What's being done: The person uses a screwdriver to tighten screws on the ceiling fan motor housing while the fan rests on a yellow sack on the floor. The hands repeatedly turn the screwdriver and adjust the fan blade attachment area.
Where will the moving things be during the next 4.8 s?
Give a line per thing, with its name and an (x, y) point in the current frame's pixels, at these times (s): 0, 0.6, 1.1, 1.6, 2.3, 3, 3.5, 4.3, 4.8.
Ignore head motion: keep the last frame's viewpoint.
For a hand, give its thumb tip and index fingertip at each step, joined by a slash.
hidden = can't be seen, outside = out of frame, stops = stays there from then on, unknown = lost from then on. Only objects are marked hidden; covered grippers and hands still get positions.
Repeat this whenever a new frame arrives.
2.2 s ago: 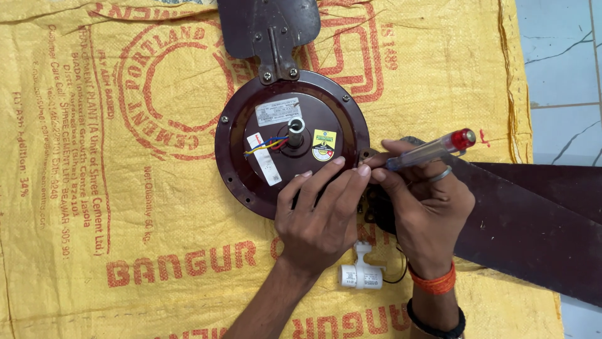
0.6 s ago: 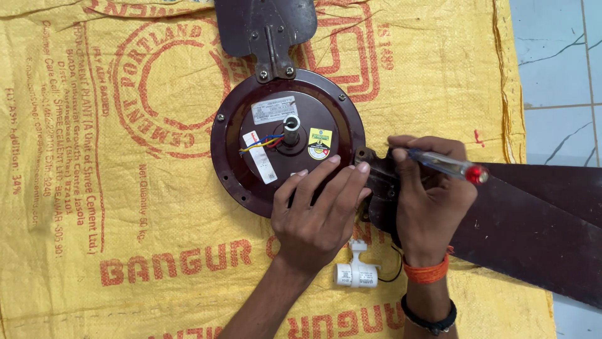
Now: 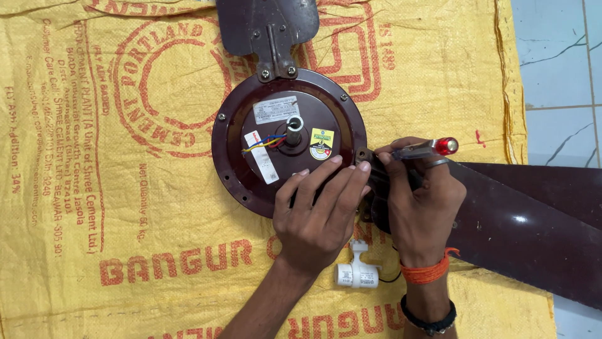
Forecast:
clear screwdriver with red cap: (419, 151) (438, 160) (442, 142) (432, 145) (422, 155) (412, 158) (419, 159) (418, 162) (398, 165)
left hand: (366, 186)/(364, 166) (365, 185)/(363, 167) (360, 188)/(370, 171) (363, 186)/(352, 192) (353, 186)/(358, 180) (352, 185)/(356, 177) (352, 184)/(358, 176) stops
right hand: (387, 153)/(395, 147) (393, 151)/(403, 144) (391, 153)/(406, 143) (386, 156)/(399, 144) (380, 169)/(396, 134) (374, 172)/(386, 154) (376, 171)/(390, 155) (373, 172)/(380, 161) (372, 173)/(384, 165)

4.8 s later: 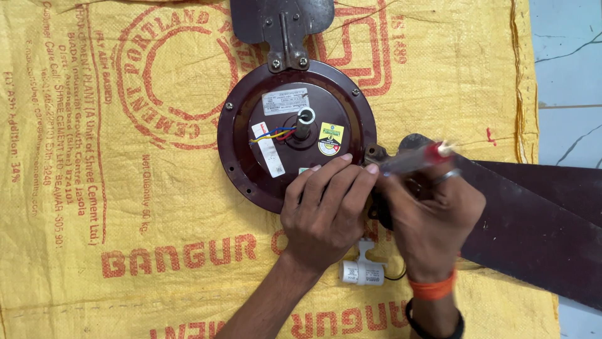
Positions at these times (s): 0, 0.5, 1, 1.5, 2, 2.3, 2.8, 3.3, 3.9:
clear screwdriver with red cap: (412, 161) (419, 82) (419, 82) (419, 82) (399, 73) (382, 74) (387, 84) (391, 94) (397, 100)
maroon fan blade with bracket: (510, 229) (510, 229) (513, 235) (514, 237) (513, 240) (511, 240) (515, 239) (522, 239) (528, 243)
right hand: (383, 169)/(396, 161) (381, 157)/(400, 176) (392, 145)/(401, 115) (381, 150)/(387, 122) (379, 147)/(388, 128) (381, 145)/(391, 129) (415, 136)/(414, 119) (422, 135)/(425, 126) (414, 134)/(426, 129)

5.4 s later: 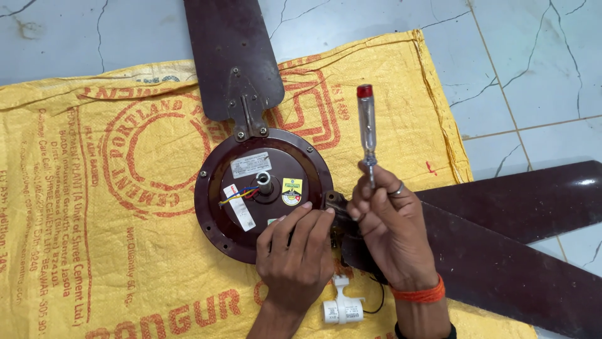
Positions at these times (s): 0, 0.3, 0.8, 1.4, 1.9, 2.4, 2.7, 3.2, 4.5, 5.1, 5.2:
clear screwdriver with red cap: (368, 137) (370, 147) (423, 219) (416, 238) (380, 245) (384, 230) (377, 228) (370, 228) (342, 240) (416, 206) (417, 206)
left hand: (321, 224)/(328, 211) (320, 223)/(327, 210) (321, 226)/(327, 213) (321, 225)/(328, 215) (323, 226)/(328, 217) (320, 223)/(329, 210) (322, 221)/(328, 209) (334, 222)/(329, 207) (321, 222)/(323, 205) (315, 226)/(326, 205) (315, 227)/(327, 206)
right hand: (376, 189)/(362, 170) (355, 203)/(356, 192) (371, 197)/(361, 194) (380, 193)/(360, 197) (345, 199)/(342, 194) (360, 183)/(359, 177) (352, 185)/(352, 179) (344, 193)/(346, 186) (337, 226)/(336, 191) (375, 193)/(361, 185) (371, 194)/(360, 188)

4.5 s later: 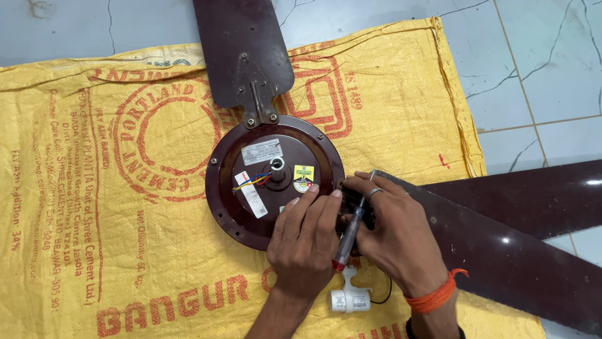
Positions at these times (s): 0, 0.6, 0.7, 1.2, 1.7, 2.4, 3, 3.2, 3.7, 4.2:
clear screwdriver with red cap: (353, 229) (427, 196) (429, 195) (409, 157) (386, 169) (387, 182) (379, 191) (367, 192) (369, 198) (383, 190)
maroon fan blade with bracket: (489, 247) (482, 257) stops
left hand: (332, 210)/(335, 192) (325, 214)/(338, 193) (326, 215)/(338, 194) (327, 215)/(336, 194) (328, 216)/(336, 197) (328, 216)/(334, 197) (327, 216)/(334, 197) (325, 217)/(333, 198) (324, 216)/(329, 197) (329, 215)/(329, 204)
right hand: (347, 215)/(347, 180) (386, 182)/(372, 175) (383, 183)/(371, 178) (368, 187)/(378, 157) (361, 194)/(372, 166) (369, 190)/(400, 149) (363, 197)/(397, 165) (360, 198)/(378, 170) (369, 205)/(384, 183) (363, 197)/(400, 158)

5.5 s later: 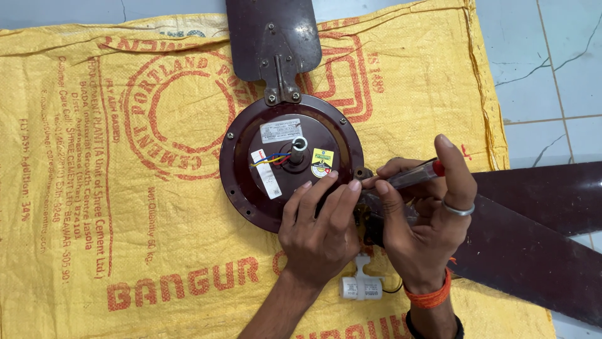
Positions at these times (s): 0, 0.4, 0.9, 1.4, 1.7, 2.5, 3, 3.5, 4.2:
clear screwdriver with red cap: (407, 177) (407, 178) (398, 178) (405, 180) (403, 184) (431, 175) (437, 177) (392, 181) (380, 200)
left hand: (348, 198)/(353, 184) (348, 198)/(354, 182) (346, 201)/(358, 181) (346, 201)/(355, 183) (360, 195)/(354, 180) (345, 199)/(361, 182) (347, 199)/(361, 188) (357, 202)/(364, 193) (357, 222)/(360, 223)
right hand: (380, 182)/(438, 146) (379, 183)/(434, 146) (378, 188)/(413, 151) (374, 186)/(425, 154) (368, 184)/(422, 163) (397, 170)/(461, 140) (405, 171)/(467, 139) (376, 192)/(387, 170) (365, 214)/(371, 198)

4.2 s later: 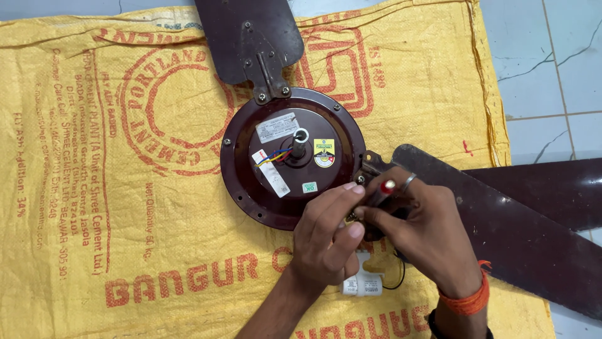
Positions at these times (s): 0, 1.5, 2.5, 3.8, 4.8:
clear screwdriver with red cap: (378, 195) (345, 233) (342, 235) (388, 161) (370, 164)
maroon fan blade with bracket: (506, 226) (506, 226) (506, 226) (494, 237) (487, 239)
maroon ceiling fan motor with one attached blade: (293, 159) (290, 158) (273, 154) (280, 157) (279, 156)
left hand: (355, 218)/(358, 220) (357, 309)/(346, 263) (330, 295)/(334, 236) (328, 205)/(335, 189) (328, 199)/(338, 188)
right hand: (363, 210)/(370, 194) (359, 243)/(356, 232) (357, 246)/(354, 226) (380, 163)/(376, 146) (367, 165)/(362, 149)

